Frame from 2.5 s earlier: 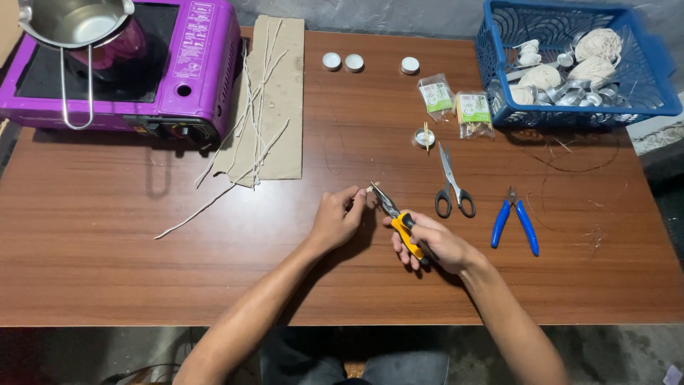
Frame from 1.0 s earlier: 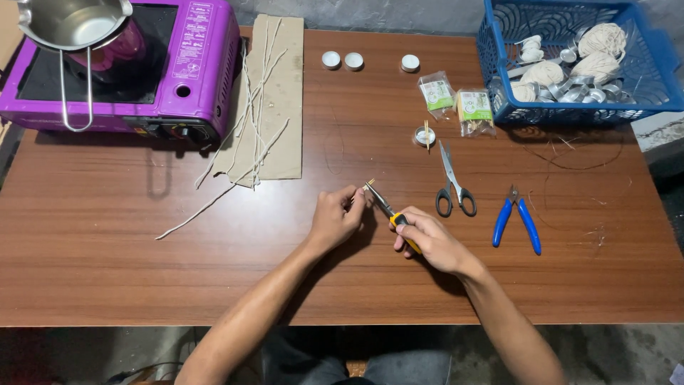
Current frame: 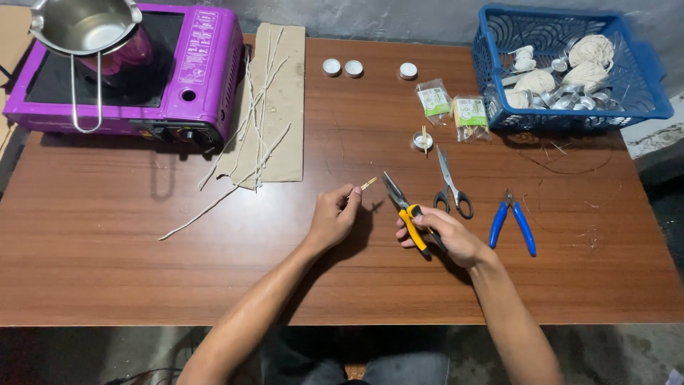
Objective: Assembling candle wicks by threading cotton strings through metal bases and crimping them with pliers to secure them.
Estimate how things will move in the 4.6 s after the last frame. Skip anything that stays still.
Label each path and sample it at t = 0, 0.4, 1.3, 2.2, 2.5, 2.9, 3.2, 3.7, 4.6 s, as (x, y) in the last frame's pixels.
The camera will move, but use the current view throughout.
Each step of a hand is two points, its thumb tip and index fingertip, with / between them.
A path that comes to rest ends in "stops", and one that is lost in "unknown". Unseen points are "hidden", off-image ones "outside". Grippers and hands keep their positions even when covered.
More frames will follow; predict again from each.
yellow and black pliers: (408, 215) (425, 197) (443, 186) (443, 201) stops
black-handled scissors: (450, 186) (450, 186) (475, 164) stops
toothpick holder with wick: (368, 184) (369, 185) (366, 178) (348, 168) stops
empty metal tealight cup: hidden hidden hidden hidden (541, 100) (569, 96) (424, 142) (400, 141) (399, 139)
left hand: (356, 191)/(356, 209) (357, 192)/(356, 209) (351, 185)/(349, 205) (337, 176)/(336, 194) (337, 176)/(336, 194) (336, 174)/(333, 193) (336, 174)/(335, 192) stops
right hand: (413, 219)/(400, 223) (425, 204)/(440, 210) (445, 184)/(467, 184) (536, 108)/(538, 107) (535, 104)/(538, 112) (563, 101)/(560, 95) (423, 160)/(416, 152) (403, 153)/(395, 149) (406, 151)/(403, 149)

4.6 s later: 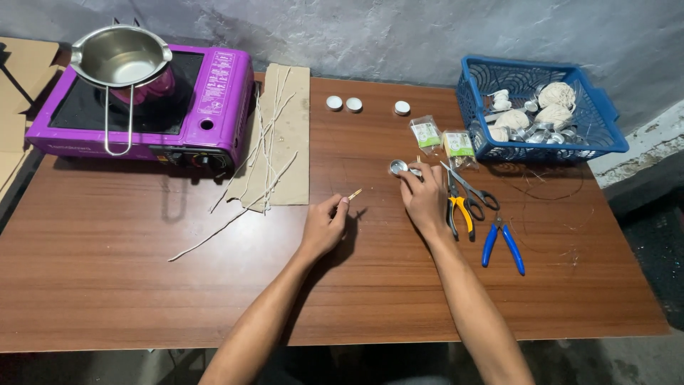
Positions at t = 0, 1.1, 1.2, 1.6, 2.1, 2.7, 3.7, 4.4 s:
toothpick holder with wick: (354, 195) (367, 216) (367, 216) (386, 181) (399, 164) stops
left hand: (345, 201)/(345, 216) (357, 216)/(352, 228) (357, 215)/(353, 227) (354, 204)/(352, 208) (357, 207)/(355, 211) stops
right hand: (405, 179)/(402, 177) (373, 217)/(374, 214) (373, 216)/(374, 215) (402, 189)/(402, 187) (411, 176)/(414, 175) (413, 176)/(416, 176) (420, 182)/(427, 183) (425, 180)/(430, 180)

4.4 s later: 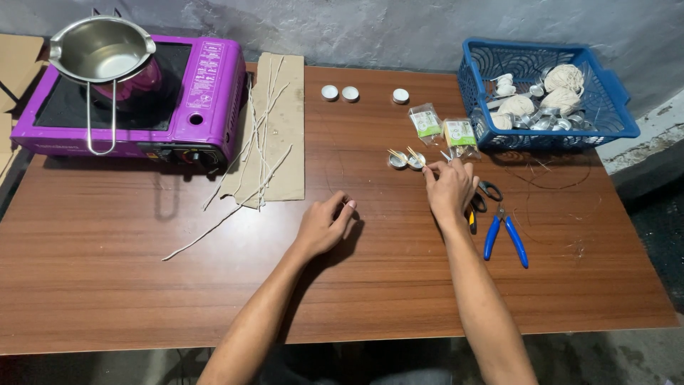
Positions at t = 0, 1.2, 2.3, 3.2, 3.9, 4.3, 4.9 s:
left hand: (353, 205)/(351, 208) (353, 205)/(350, 207) (352, 205)/(350, 207) (337, 199)/(336, 198) (318, 193)/(316, 194) (332, 198)/(322, 196) (328, 196)/(316, 196)
right hand: (425, 171)/(430, 171) (428, 172)/(434, 169) (431, 174)/(436, 168) (435, 187)/(441, 192) (453, 215)/(461, 216) (438, 221)/(454, 217) (446, 215)/(458, 217)

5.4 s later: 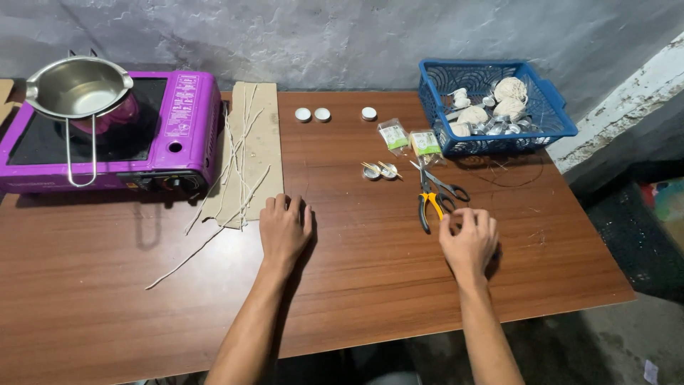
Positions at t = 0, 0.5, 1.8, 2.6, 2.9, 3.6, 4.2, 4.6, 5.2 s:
black-handled scissors: (439, 184) (437, 184) (473, 212) (351, 212) (349, 213) (349, 212) (349, 211) (350, 218) (354, 218)
long waxed cotton string: (222, 228) (222, 228) (233, 236) (260, 229) (265, 229) stops
left hand: (308, 209)/(299, 201) (301, 204)/(294, 195) (262, 195)/(261, 187) (313, 203)/(316, 201) (320, 206)/(323, 204) (322, 208)/(325, 207) (324, 209)/(326, 208) (326, 217)/(330, 216) (326, 218)/(332, 216)
right hand: (447, 219)/(456, 218) (455, 207)/(460, 201) (501, 234)/(508, 220) (347, 228)/(353, 244) (341, 237)/(354, 250) (338, 238)/(354, 254) (337, 238)/(357, 254) (344, 243)/(361, 264) (347, 240)/(363, 263)

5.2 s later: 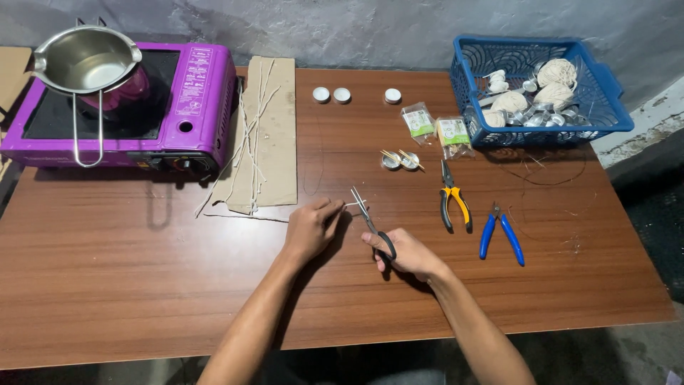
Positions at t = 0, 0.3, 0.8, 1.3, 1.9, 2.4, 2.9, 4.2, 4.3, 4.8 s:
black-handled scissors: (370, 222) (370, 222) (371, 222) (372, 222) (374, 222) (374, 222) (377, 217) (486, 198) (486, 195) (481, 179)
long waxed cotton string: (278, 220) (278, 221) (281, 222) (282, 221) (282, 221) (283, 220) (277, 220) (237, 220) stops
left hand: (341, 211)/(347, 209) (342, 211)/(345, 212) (344, 209)/(345, 210) (344, 210)/(345, 210) (344, 209)/(345, 211) (345, 207)/(345, 209) (334, 198)/(336, 195) (280, 182)/(278, 169) stops
right hand: (361, 236)/(376, 261) (362, 234)/(376, 260) (364, 231)/(377, 259) (365, 230)/(378, 259) (366, 228)/(378, 258) (365, 228)/(378, 259) (370, 227)/(378, 252) (482, 216)/(504, 216) (474, 214)/(502, 209) (477, 199)/(501, 197)

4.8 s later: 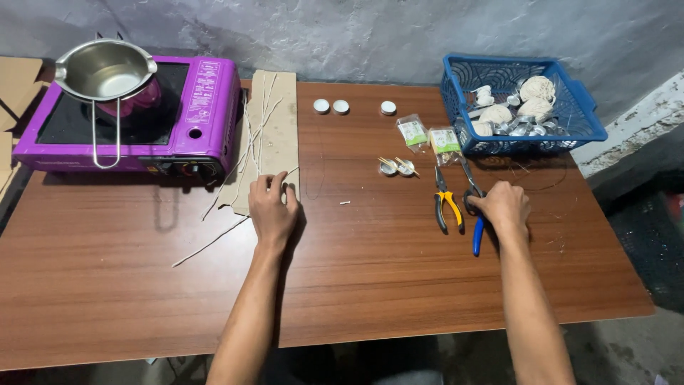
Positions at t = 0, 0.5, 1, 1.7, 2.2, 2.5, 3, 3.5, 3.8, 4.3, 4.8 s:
black-handled scissors: (472, 184) (488, 176) stops
short white wick piece: (345, 202) (345, 202) (345, 203) (357, 208) (357, 208) (356, 209) (358, 207) (369, 198) stops
left hand: (286, 188)/(286, 176) (310, 194)/(312, 184) (335, 207)/(337, 202) (353, 211)/(351, 210) (352, 211)/(349, 215) (352, 209)/(350, 213) (354, 211)/(352, 212) (341, 201)/(340, 201) (336, 195)/(333, 206) stops
right hand: (469, 203)/(491, 201) (409, 205)/(409, 204) (352, 205)/(351, 201) (360, 210)/(362, 207) (359, 212)/(362, 209) (357, 216)/(361, 211) (358, 209)/(361, 210) (372, 204)/(372, 200) (418, 176)/(418, 174) (450, 168)/(449, 165) (448, 163)/(448, 162)

